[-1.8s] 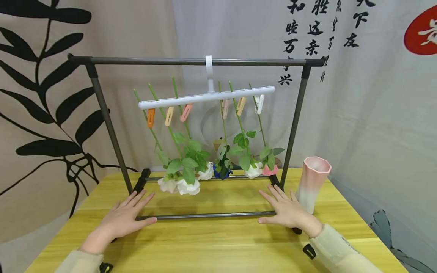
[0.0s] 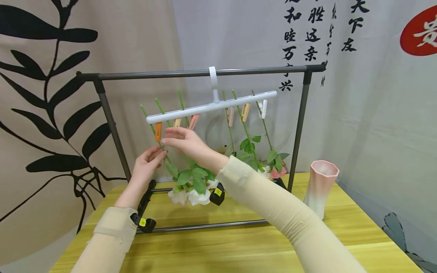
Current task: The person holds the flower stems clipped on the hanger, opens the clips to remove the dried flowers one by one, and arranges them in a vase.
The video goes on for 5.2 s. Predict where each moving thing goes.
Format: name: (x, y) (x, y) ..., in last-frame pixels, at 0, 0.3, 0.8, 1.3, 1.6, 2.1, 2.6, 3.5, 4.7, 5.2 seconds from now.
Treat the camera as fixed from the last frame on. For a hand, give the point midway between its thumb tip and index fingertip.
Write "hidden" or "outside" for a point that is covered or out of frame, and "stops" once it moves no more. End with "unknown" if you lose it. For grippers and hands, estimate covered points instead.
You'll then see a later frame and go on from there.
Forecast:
pale pink rose: (171, 170) (172, 171) (170, 173) (168, 177) (166, 176) (161, 174) (159, 176) (156, 195) (185, 209) (218, 171)
left hand: (159, 147) (162, 151) (161, 153) (157, 156) (158, 155) (152, 155) (149, 156) (154, 171) (185, 177) (164, 142)
right hand: (160, 135) (155, 133) (155, 122) (152, 124) (152, 124) (152, 124) (153, 127) (158, 162) (198, 172) (254, 141)

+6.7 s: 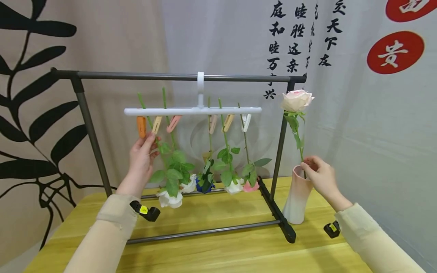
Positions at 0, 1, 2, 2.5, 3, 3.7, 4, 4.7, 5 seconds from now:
pale pink rose: (297, 133) (291, 152) (293, 159) stops
white rose: (167, 173) (167, 173) (174, 172) (171, 174) (175, 175) (172, 175) (171, 174) (163, 187) (158, 196)
left hand: (151, 133) (153, 134) (157, 139) (159, 142) (162, 146) (162, 147) (162, 149) (158, 158) (157, 165)
right hand: (297, 162) (297, 173) (232, 142) (169, 132) (160, 124) (157, 121) (158, 122) stops

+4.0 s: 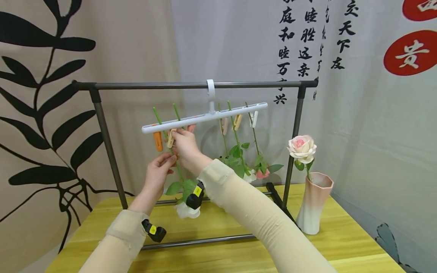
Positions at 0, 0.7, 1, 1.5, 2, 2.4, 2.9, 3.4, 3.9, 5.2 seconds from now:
white rose: (182, 180) (173, 193) (168, 202) (167, 210) (163, 214) (166, 208) (175, 214) (183, 220) (212, 207) (331, 107)
left hand: (173, 155) (169, 164) (168, 171) (166, 181) (161, 185) (165, 177) (178, 179) (192, 189) (180, 168) (173, 137)
right hand: (169, 129) (169, 132) (170, 132) (168, 131) (164, 130) (167, 140) (184, 166) (196, 180) (231, 173) (323, 142)

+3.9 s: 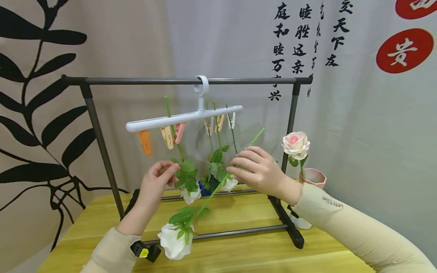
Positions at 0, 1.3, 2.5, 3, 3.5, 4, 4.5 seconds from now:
white rose: (206, 203) (325, 104) (308, 142) (305, 157) (316, 154) stops
white rose with broad leaves: (186, 170) (186, 170) (186, 170) (186, 170) (186, 170) (186, 170) (196, 169)
left hand: (174, 165) (167, 134) (170, 133) (171, 134) stops
right hand: (226, 169) (316, 139) (306, 170) (306, 171) (309, 163) (272, 155) (199, 135)

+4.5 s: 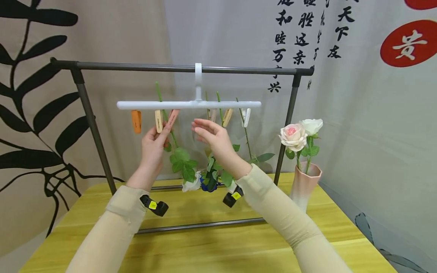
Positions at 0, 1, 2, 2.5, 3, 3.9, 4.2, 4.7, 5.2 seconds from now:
white rose with broad leaves: (181, 157) (185, 158) (181, 188) (184, 194) (182, 199) (182, 199) (196, 175) (249, 126) (312, 99)
left hand: (165, 125) (174, 132) (177, 167) (182, 166) (182, 167) (181, 171) (182, 152) (200, 131) (206, 128)
right hand: (191, 125) (173, 113) (176, 114) (180, 113) (188, 142) (194, 160) (219, 139) (285, 113) (314, 121)

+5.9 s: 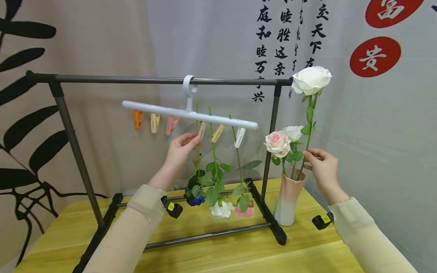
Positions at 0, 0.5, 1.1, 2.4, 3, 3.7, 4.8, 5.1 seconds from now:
white rose with broad leaves: (311, 120) (307, 128) (318, 131) (307, 156) stops
left hand: (195, 136) (193, 137) (193, 137) (191, 137) (192, 138) (197, 145) stops
right hand: (299, 151) (299, 158) (301, 162) (296, 172) (299, 163) (221, 147) (200, 125) (195, 125)

